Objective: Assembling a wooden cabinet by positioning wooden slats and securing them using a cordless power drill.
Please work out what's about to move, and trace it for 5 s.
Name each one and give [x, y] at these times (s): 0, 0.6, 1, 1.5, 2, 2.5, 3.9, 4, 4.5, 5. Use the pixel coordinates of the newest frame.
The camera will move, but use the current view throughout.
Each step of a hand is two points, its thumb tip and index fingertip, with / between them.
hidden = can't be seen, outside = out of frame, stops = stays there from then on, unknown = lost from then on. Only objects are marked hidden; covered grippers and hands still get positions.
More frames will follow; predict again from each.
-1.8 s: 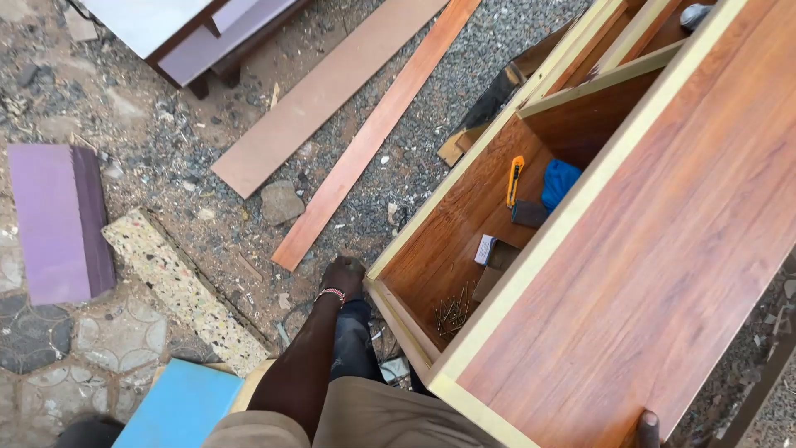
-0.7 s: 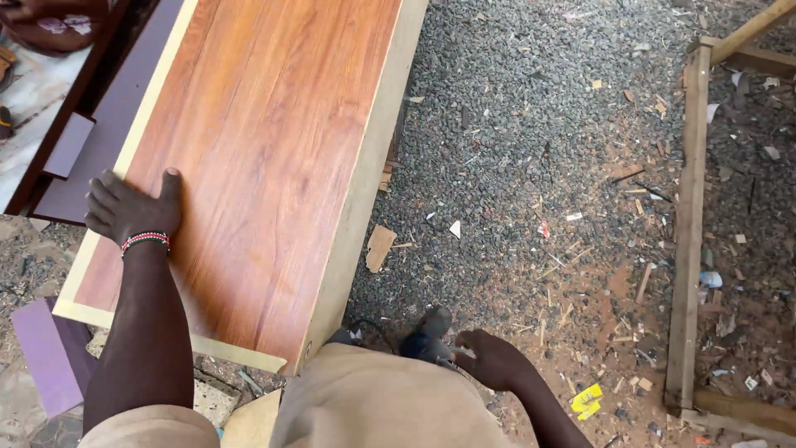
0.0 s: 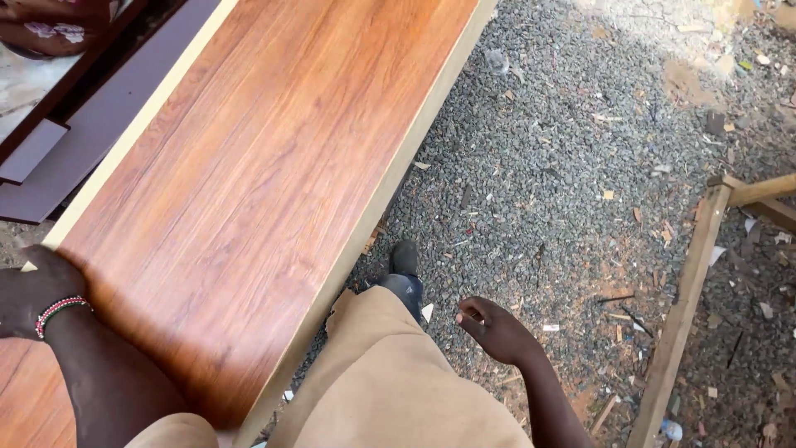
long wooden cabinet: [267, 162] [267, 162] [267, 162] [374, 98] [397, 100] [390, 88] [333, 91] [332, 90] [353, 96] [368, 128]
left hand: [19, 245]/[24, 275] [230, 19]/[195, 41] [220, 18]/[210, 54] outside/[234, 70] [256, 19]/[239, 101] [303, 76]/[271, 151] [172, 75]/[202, 132] [174, 80]/[206, 136] [322, 151]/[252, 170] [428, 236]/[409, 285]
right hand: [459, 316]/[460, 318] outside/[424, 11] outside outside outside outside outside outside outside outside/[513, 10]

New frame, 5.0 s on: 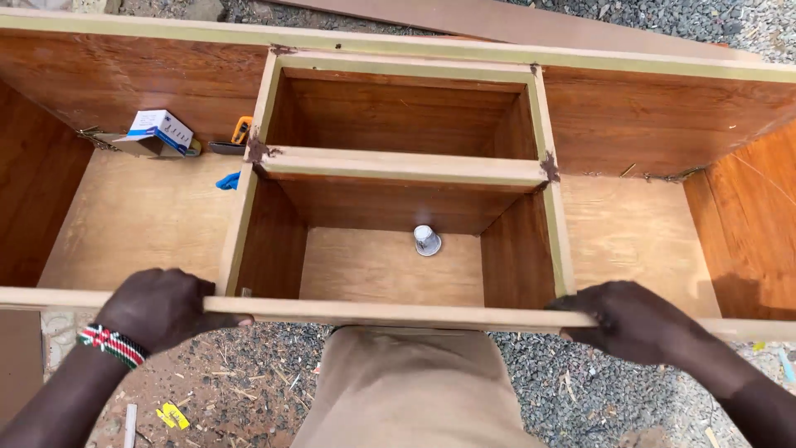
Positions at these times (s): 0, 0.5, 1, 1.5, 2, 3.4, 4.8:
long wooden cabinet: [404, 180] [412, 159] [413, 168] [406, 173] [405, 172] [398, 168] [481, 38]
left hand: [245, 322]/[190, 322] [267, 305]/[242, 293] [272, 305]/[244, 299] [266, 316]/[237, 313] [264, 312]/[238, 307] [280, 302]/[263, 287] [0, 442]/outside
right hand: [562, 333]/[544, 312] [564, 315]/[535, 284] [563, 316]/[539, 290] [560, 329]/[536, 302] [554, 328]/[532, 300] [536, 308]/[518, 288] outside/[11, 420]

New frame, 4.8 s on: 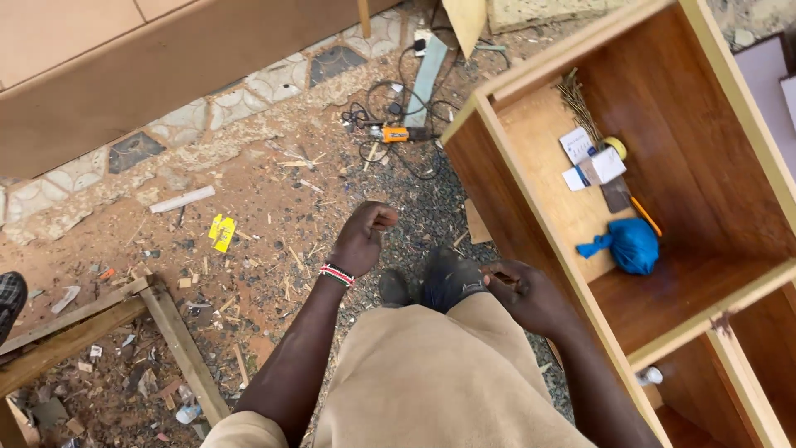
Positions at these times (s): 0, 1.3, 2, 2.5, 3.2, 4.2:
left hand: [372, 227]/[396, 215] outside outside outside outside outside
right hand: [486, 275]/[478, 270] outside outside outside outside outside

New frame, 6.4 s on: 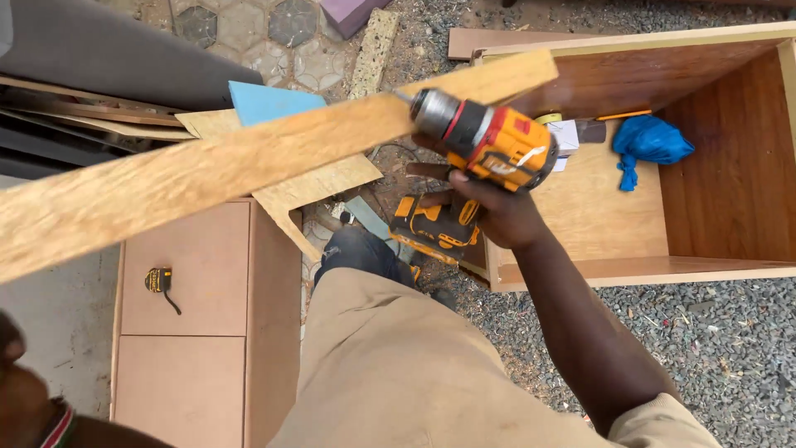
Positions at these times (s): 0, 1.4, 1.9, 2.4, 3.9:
orange cordless drill: [473, 168] outside outside outside outside
long pale wooden slat with short leg: [162, 187] outside outside outside outside
left hand: outside/[14, 384] outside unknown
right hand: [439, 183]/[420, 146] outside outside outside outside

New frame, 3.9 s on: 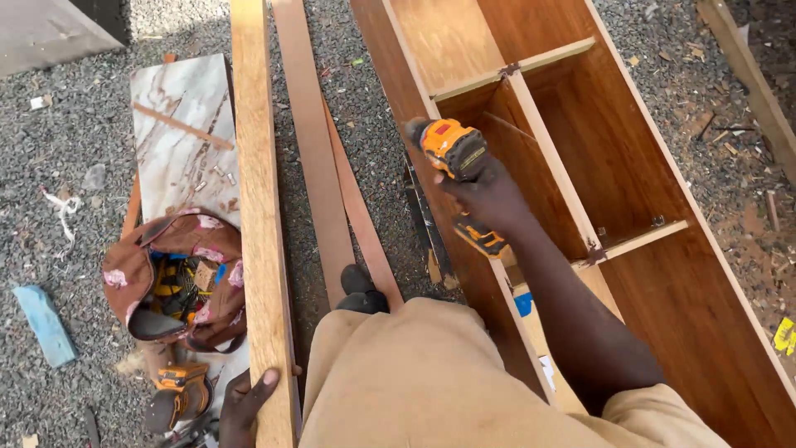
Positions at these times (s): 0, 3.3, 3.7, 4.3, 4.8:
orange cordless drill: [463, 180] [528, 94] stops
long pale wooden slat with short leg: [264, 261] outside outside [396, 267] [446, 310]
right hand: [438, 179]/[443, 166] [326, 171]/[362, 161] [429, 359]/[470, 397] outside [468, 352]/[468, 347]

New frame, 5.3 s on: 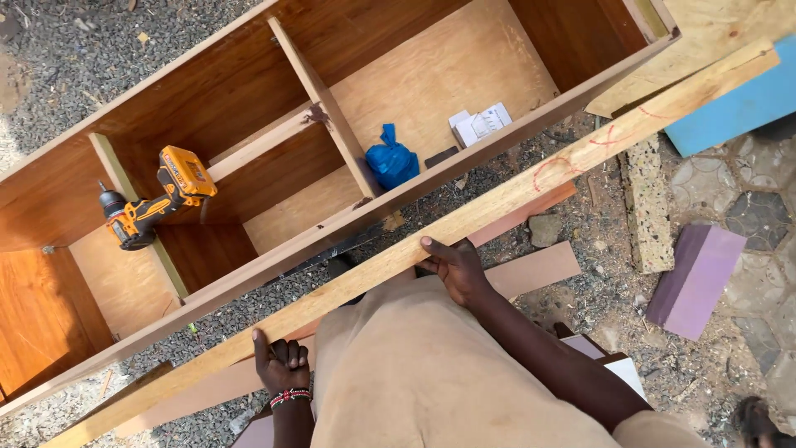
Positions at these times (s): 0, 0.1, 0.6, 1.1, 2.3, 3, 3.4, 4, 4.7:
orange cordless drill: [155, 205] [155, 205] [155, 205] [155, 205] [155, 205] [159, 208] [25, 207] [496, 284] [591, 384]
long pale wooden slat with short leg: [367, 276] [365, 272] [251, 239] [212, 205] [229, 225] [239, 200] stops
bunch of screws: hidden hidden hidden hidden hidden [145, 345] [165, 315] [316, 222] [466, 113]
left hand: [256, 330]/[270, 354] [245, 331]/[262, 358] [44, 372]/[77, 414] [30, 369]/[27, 369] [152, 306]/[182, 297] [142, 332]/[151, 331] [164, 299]/[188, 291] [312, 211]/[328, 213] [489, 99]/[489, 103]
right hand: [424, 240]/[426, 236] [424, 239]/[428, 235] [287, 201]/[328, 229] [198, 166]/[255, 190] [266, 164]/[274, 166] [166, 227]/[142, 202] [40, 233]/[13, 191] [478, 287]/[478, 294] [573, 372]/[566, 376]

